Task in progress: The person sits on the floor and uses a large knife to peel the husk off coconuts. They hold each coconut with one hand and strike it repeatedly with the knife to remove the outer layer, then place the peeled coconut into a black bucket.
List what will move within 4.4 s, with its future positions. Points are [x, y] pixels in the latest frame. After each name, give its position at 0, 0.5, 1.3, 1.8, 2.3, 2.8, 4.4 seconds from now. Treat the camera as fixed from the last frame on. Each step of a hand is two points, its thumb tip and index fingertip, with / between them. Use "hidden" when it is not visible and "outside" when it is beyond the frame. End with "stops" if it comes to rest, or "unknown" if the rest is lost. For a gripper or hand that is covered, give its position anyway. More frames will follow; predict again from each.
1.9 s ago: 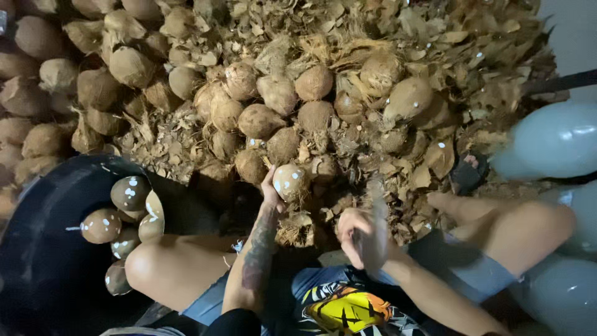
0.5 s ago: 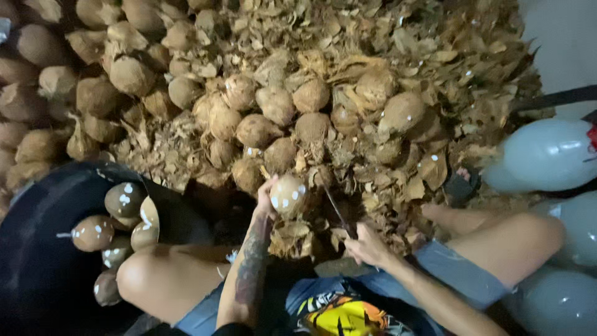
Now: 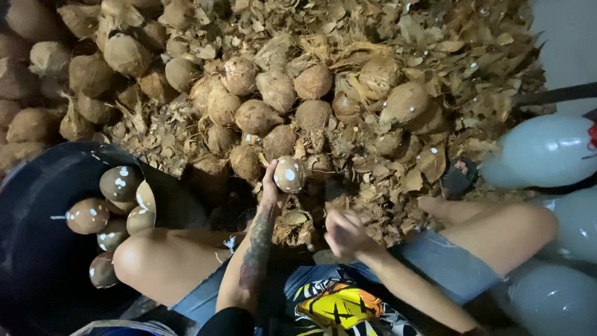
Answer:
large knife: [338, 229] [361, 256] [323, 201] [333, 208] [325, 216] [319, 208] [389, 252]
left hand: [276, 160]/[288, 161] [275, 162]/[291, 163] [268, 165]/[283, 164] [271, 167]/[288, 166] [279, 167]/[285, 166] [273, 166]/[288, 167] [269, 171]/[272, 162]
right hand: [329, 236]/[325, 236] [327, 236]/[328, 233] [332, 244]/[334, 246] [337, 239]/[342, 249] [324, 239]/[330, 236] [322, 235]/[331, 243] [335, 246]/[338, 255]

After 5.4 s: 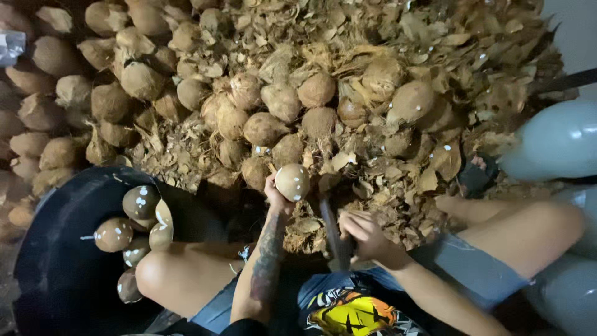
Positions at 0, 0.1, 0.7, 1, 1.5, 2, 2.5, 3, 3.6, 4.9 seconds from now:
large knife: [335, 238] [329, 211] [325, 213] [330, 244] [328, 244] [328, 258] [327, 244] [312, 220] [327, 207] [330, 219]
peeled coconut with white spots: [293, 182] [295, 183] [295, 190] [299, 184] [296, 186] [292, 185] [298, 185] [299, 185] [302, 191] [301, 192]
left hand: [276, 170]/[289, 169] [276, 171]/[287, 169] [286, 169]/[297, 170] [292, 166]/[299, 170] [291, 166]/[297, 172] [277, 172]/[293, 171] [285, 173]/[298, 174] [290, 169]/[301, 173] [301, 168]/[303, 175] [292, 173]/[302, 177]
right hand: [339, 261]/[336, 235] [341, 237]/[348, 241] [339, 235]/[347, 231] [338, 267]/[345, 239] [345, 264]/[349, 242] [339, 278]/[343, 247] [343, 267]/[342, 239] [339, 252]/[345, 238] [344, 239]/[349, 232] [352, 240]/[351, 235]

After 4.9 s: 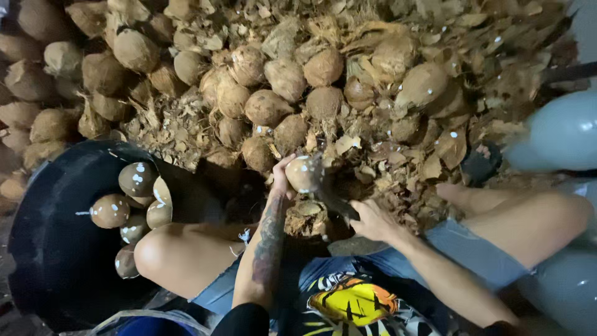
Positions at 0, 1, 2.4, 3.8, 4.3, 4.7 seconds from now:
large knife: [336, 202] [344, 180] [375, 75] stops
peeled coconut with white spots: [305, 174] [306, 172] [253, 135] [182, 260] [175, 261] [167, 263]
left hand: [297, 154]/[306, 158] [302, 154]/[309, 157] [211, 141]/[242, 131] [115, 287]/[114, 282] [117, 295]/[114, 282] [126, 295]/[125, 285]
right hand: [354, 224]/[354, 219] [354, 217]/[360, 214] [258, 158]/[261, 116] [193, 252]/[193, 261] [188, 250]/[191, 254] [158, 192]/[148, 197]

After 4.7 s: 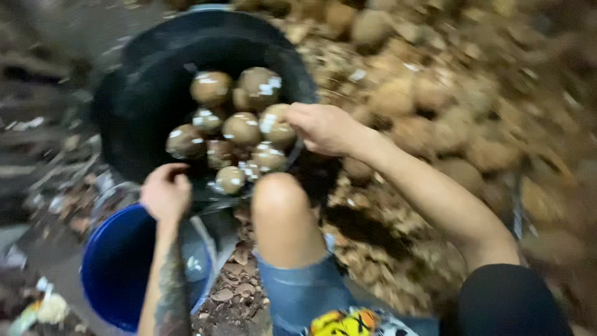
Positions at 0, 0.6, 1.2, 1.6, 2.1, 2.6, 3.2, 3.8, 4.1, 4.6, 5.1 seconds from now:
large knife: [519, 207] [519, 207] [519, 207] [519, 207] [519, 207] [519, 207] [519, 207] [519, 207] [519, 207] [519, 207] [531, 186]
small dark brown coconut: hidden hidden hidden hidden hidden hidden hidden [495, 251] [495, 251] [471, 253] [472, 262]
left hand: [179, 177]/[185, 168] [190, 170]/[191, 161] [184, 169]/[188, 162] [184, 166]/[188, 158] [184, 153]/[191, 146] [390, 107]/[395, 100] [431, 194]/[441, 165] [427, 213]/[444, 191] [423, 206]/[428, 187] [410, 220]/[414, 213] [407, 263]/[430, 238]
right hand: [299, 134]/[288, 130] [446, 259]/[439, 250] [363, 254]/[360, 221] [413, 290]/[395, 272] [367, 235]/[364, 216] [405, 212]/[424, 194] [415, 230]/[432, 205] [400, 249]/[415, 225] [406, 217]/[444, 207] [397, 244]/[425, 224] [507, 216]/[535, 210]

